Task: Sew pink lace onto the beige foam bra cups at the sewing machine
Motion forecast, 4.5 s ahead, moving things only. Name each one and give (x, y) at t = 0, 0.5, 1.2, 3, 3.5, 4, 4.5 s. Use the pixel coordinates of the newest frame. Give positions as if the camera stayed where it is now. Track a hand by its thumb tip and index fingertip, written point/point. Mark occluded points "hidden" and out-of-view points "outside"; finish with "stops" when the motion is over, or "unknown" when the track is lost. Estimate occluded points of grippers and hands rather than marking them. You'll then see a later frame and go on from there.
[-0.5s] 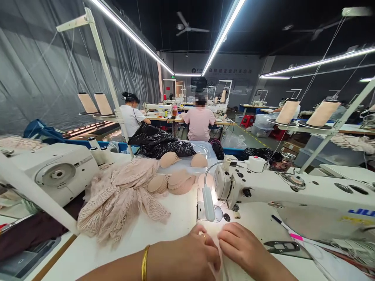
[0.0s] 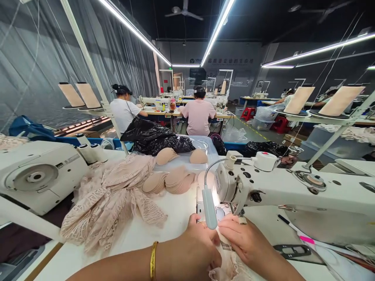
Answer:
pink lace piece with foam cup: (226, 261) (230, 255) (230, 251) (224, 229) (217, 226) (216, 227) (220, 229)
left hand: (212, 271)/(208, 267) (214, 264)/(213, 262) (213, 260)/(212, 266) (201, 226)/(207, 226) (202, 230)/(205, 227) (206, 256)/(204, 230) (199, 225)/(199, 228)
right hand: (229, 232)/(219, 240) (230, 225)/(217, 223) (235, 228)/(223, 231) (242, 222)/(238, 228) (230, 237)/(221, 225) (231, 227)/(224, 234) unknown

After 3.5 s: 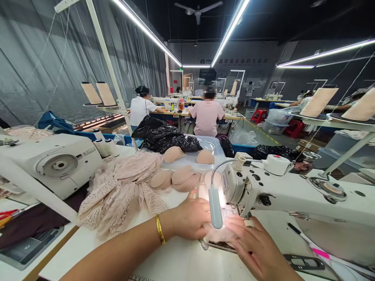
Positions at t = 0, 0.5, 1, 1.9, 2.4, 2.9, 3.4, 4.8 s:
left hand: (206, 229)/(209, 226) (209, 255)/(208, 229) (203, 223)/(203, 226) (203, 232)/(203, 233) (201, 221)/(204, 229) (205, 219)/(210, 224) (205, 218)/(208, 223) unknown
right hand: (234, 239)/(226, 226) (236, 229)/(229, 235) unknown

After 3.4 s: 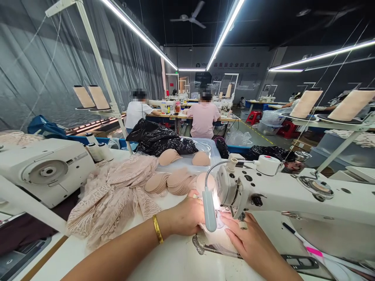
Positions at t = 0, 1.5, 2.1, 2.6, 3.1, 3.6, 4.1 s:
pink lace piece with foam cup: (220, 233) (220, 229) (219, 227) (217, 223) (208, 210) (205, 197) (200, 202)
right hand: (231, 227)/(228, 233) (234, 226)/(231, 231) (228, 245)/(220, 250) (227, 235)/(217, 232) (226, 232)/(217, 225) (226, 231)/(219, 224) (227, 229)/(220, 227)

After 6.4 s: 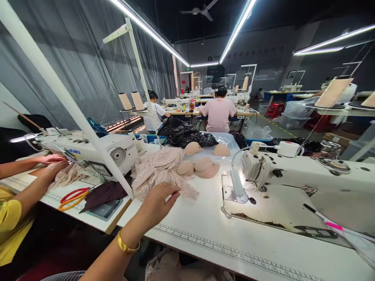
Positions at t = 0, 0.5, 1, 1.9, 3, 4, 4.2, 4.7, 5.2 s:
sheer pink fabric piece: (183, 187) (205, 216) (215, 220) (239, 230) (241, 221) (217, 219) (216, 216) (217, 219) (217, 229)
beige foam bra cup: (185, 168) (185, 168) (185, 168) (185, 168) (185, 168) (190, 168) (187, 168) (200, 171) (212, 212)
black thread snips: (316, 232) (316, 232) (316, 232) (235, 219) (322, 240) stops
left hand: (178, 191)/(182, 191) (199, 210)/(199, 213) (197, 209)/(196, 213) (242, 224)/(239, 220) (235, 210)/(223, 211) (196, 175)/(196, 171) (192, 169)/(190, 164) (195, 168)/(196, 171) (224, 213)/(230, 201)

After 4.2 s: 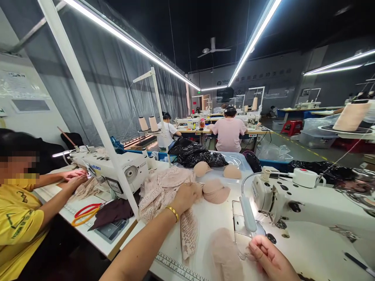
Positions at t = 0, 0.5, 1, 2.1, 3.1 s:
sheer pink fabric piece: (227, 254) (227, 259) (227, 274) (245, 247) (252, 248)
beige foam bra cup: (196, 190) (210, 195) (223, 248) (241, 237) (249, 240)
left hand: (200, 191)/(198, 186) (203, 191)/(204, 195) (235, 251)/(242, 236) (243, 241)/(238, 245) (250, 243)/(245, 246)
right hand: (249, 238)/(251, 254) (255, 231)/(247, 242) (244, 246)/(245, 256) (270, 245)/(253, 244) (269, 249)/(256, 247)

